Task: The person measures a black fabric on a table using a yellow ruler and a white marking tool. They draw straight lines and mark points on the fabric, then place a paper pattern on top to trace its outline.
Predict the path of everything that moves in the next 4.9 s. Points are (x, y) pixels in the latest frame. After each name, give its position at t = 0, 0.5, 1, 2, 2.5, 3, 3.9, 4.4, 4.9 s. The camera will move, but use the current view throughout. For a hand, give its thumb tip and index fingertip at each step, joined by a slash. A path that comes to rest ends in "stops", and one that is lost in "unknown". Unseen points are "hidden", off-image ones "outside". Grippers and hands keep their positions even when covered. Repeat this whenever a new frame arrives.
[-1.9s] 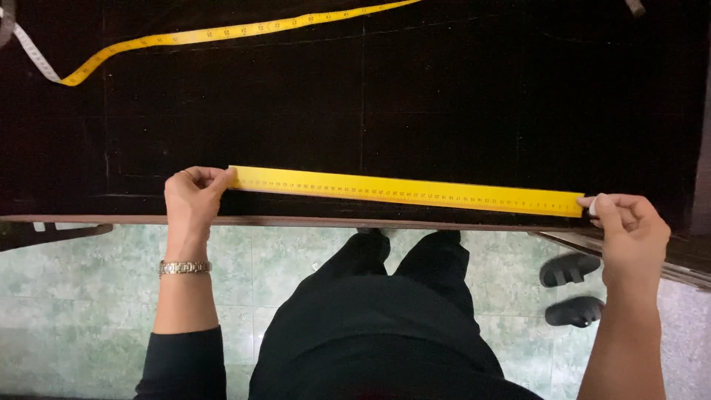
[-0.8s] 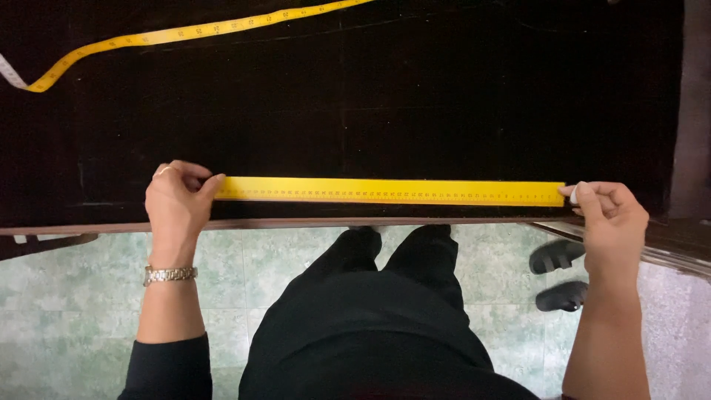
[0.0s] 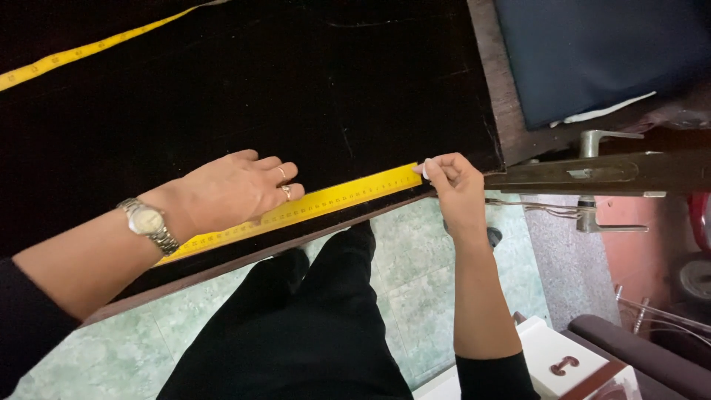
yellow ruler: (242, 226) (241, 224) (241, 223) (259, 221) (258, 220) (257, 221) (257, 221) (248, 224) (244, 227)
left hand: (258, 216)/(284, 193) (259, 221)/(300, 191) (258, 218)/(307, 191) (268, 219)/(333, 190) (199, 248)/(200, 218) (174, 259)/(169, 231) (178, 259)/(170, 232) (214, 224)/(232, 213) (269, 219)/(290, 200)

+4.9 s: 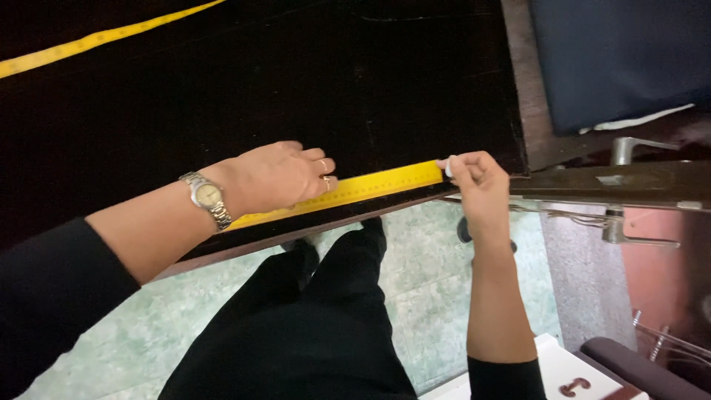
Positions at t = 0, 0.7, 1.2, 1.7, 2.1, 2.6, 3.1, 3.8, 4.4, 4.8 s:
yellow ruler: (264, 210) (262, 210) (267, 207) (270, 206) (265, 209) (265, 207) (262, 205) (260, 209) (255, 209) (236, 192)
white tailor's chalk: (450, 167) (402, 186) (355, 206) (354, 204) (393, 197) (385, 197) (410, 191) (476, 169) (454, 166) (428, 179)
left hand: (289, 205)/(311, 189) (333, 186)/(381, 182) (313, 197)/(371, 189) (325, 189)/(374, 186) (322, 189)/(385, 182) (324, 191)/(387, 182) (330, 188)/(395, 180) (322, 192)/(392, 179) (297, 219)/(290, 191) (254, 162)/(251, 156)
right hand: (447, 156)/(448, 158) (404, 190)/(401, 185) (364, 212)/(363, 211) (358, 210)/(362, 213) (400, 205)/(400, 204) (392, 200)/(393, 201) (418, 196)/(417, 196) (477, 172)/(480, 169) (453, 169)/(452, 162) (424, 179)/(425, 179)

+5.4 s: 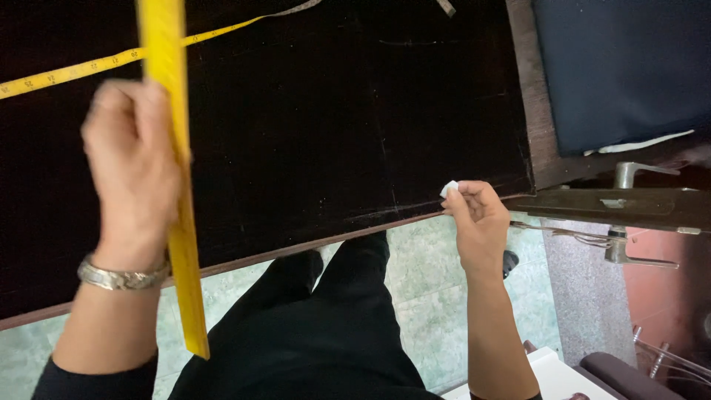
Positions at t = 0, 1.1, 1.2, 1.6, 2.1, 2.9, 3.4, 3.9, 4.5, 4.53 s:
yellow ruler: (174, 150) (277, 206) (265, 205) (278, 218) (276, 217) (279, 228) (280, 229) (276, 173) (203, 201) (205, 207)
white tailor's chalk: (449, 189) (466, 222) (462, 226) (449, 216) (442, 214) (426, 210) (415, 212) (359, 240) (439, 166) (441, 160)
left hand: (152, 81)/(160, 110) (341, 196)/(362, 177) (333, 197)/(358, 176) (350, 211)/(373, 193) (348, 211)/(372, 192) (352, 216)/(373, 197) (354, 216)/(373, 198) (331, 161)/(354, 131) (269, 163)/(272, 137) (268, 163)/(271, 137)
right hand: (451, 191)/(451, 188) (470, 221)/(466, 221) (468, 225)/(462, 227) (448, 220)/(457, 213) (445, 219)/(451, 214) (429, 213)/(433, 211) (418, 213)/(422, 213) (363, 245)/(363, 229) (450, 168)/(449, 156) (452, 159)/(451, 148)

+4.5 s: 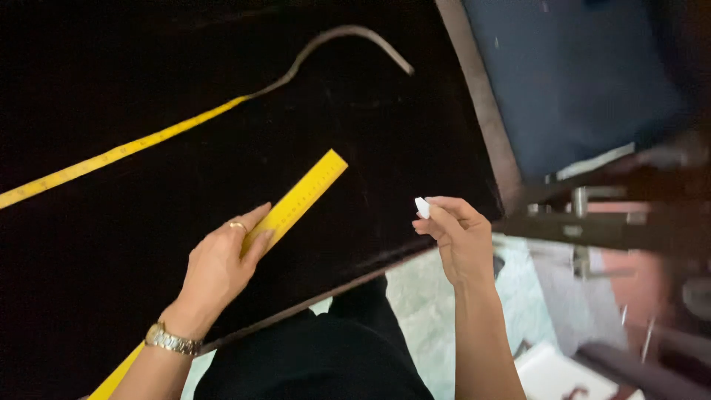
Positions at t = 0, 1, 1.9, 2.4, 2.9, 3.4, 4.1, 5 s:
yellow ruler: (216, 282) (335, 383) (358, 360) (374, 339) (388, 314) stops
white tailor's chalk: (422, 208) (331, 223) (353, 123) (373, 142) (378, 126) (376, 139) (368, 179) (367, 177)
left hand: (268, 233)/(267, 205) (345, 299)/(328, 282) (333, 315)/(330, 316) (365, 293)/(365, 302) (381, 268)/(383, 278) (382, 264)/(385, 272) (383, 265)/(384, 273) (388, 269)/(382, 273)
right hand: (431, 207)/(429, 196) (335, 230)/(333, 224) (360, 127)/(347, 118) (374, 141)/(371, 140) (381, 124)/(375, 122) (378, 135)/(373, 135) (368, 177)/(367, 179) (368, 175)/(367, 177)

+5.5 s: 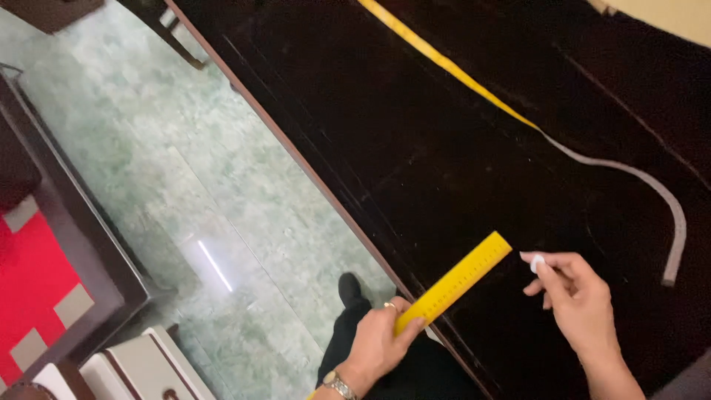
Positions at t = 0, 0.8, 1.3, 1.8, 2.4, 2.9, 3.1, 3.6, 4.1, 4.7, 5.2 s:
yellow ruler: (383, 339) (366, 311) (383, 339) (383, 340) (389, 342) (415, 302) (454, 281) (465, 279) (472, 277) (478, 274) (484, 270)
white tailor's chalk: (538, 263) (532, 261) (534, 262) (548, 260) (567, 257) (606, 254) (629, 253) (625, 259) (620, 256) (625, 251) (639, 227)
left hand: (422, 319)/(411, 320) (403, 287)/(396, 288) (424, 325)/(416, 319) (423, 324)/(416, 320) (423, 324)/(413, 329) (438, 290)/(428, 273) (485, 266)/(486, 233) (497, 265)/(499, 233) (496, 266)/(501, 234) (499, 264)/(506, 232) (501, 263)/(507, 232)
right hand: (538, 263)/(531, 265) (535, 261)/(531, 260) (538, 263)/(534, 262) (550, 260)/(549, 258) (571, 258)/(567, 262) (609, 252)/(602, 260) (631, 252)/(623, 258) (630, 262)/(626, 261) (625, 256)/(620, 256) (630, 252)/(626, 251) (637, 228)/(641, 226)

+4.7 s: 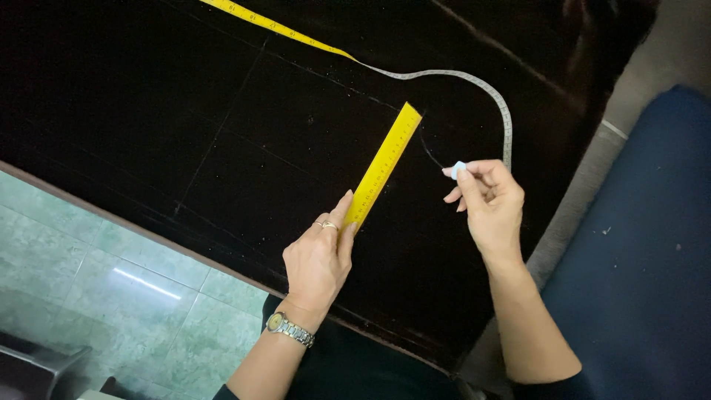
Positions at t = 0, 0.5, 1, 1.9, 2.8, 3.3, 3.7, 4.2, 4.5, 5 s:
white tailor's chalk: (458, 170) (463, 141) (462, 128) (442, 114) (434, 119) (454, 112) (450, 118) (450, 119) (447, 116) (438, 116)
right hand: (462, 170)/(459, 168) (462, 143)/(464, 139) (461, 130)/(461, 124) (441, 116)/(439, 114) (434, 121)/(433, 119) (452, 115)/(452, 116) (446, 122)/(450, 119) (447, 120)/(450, 119) (447, 118)/(451, 122) (439, 119)/(437, 121)

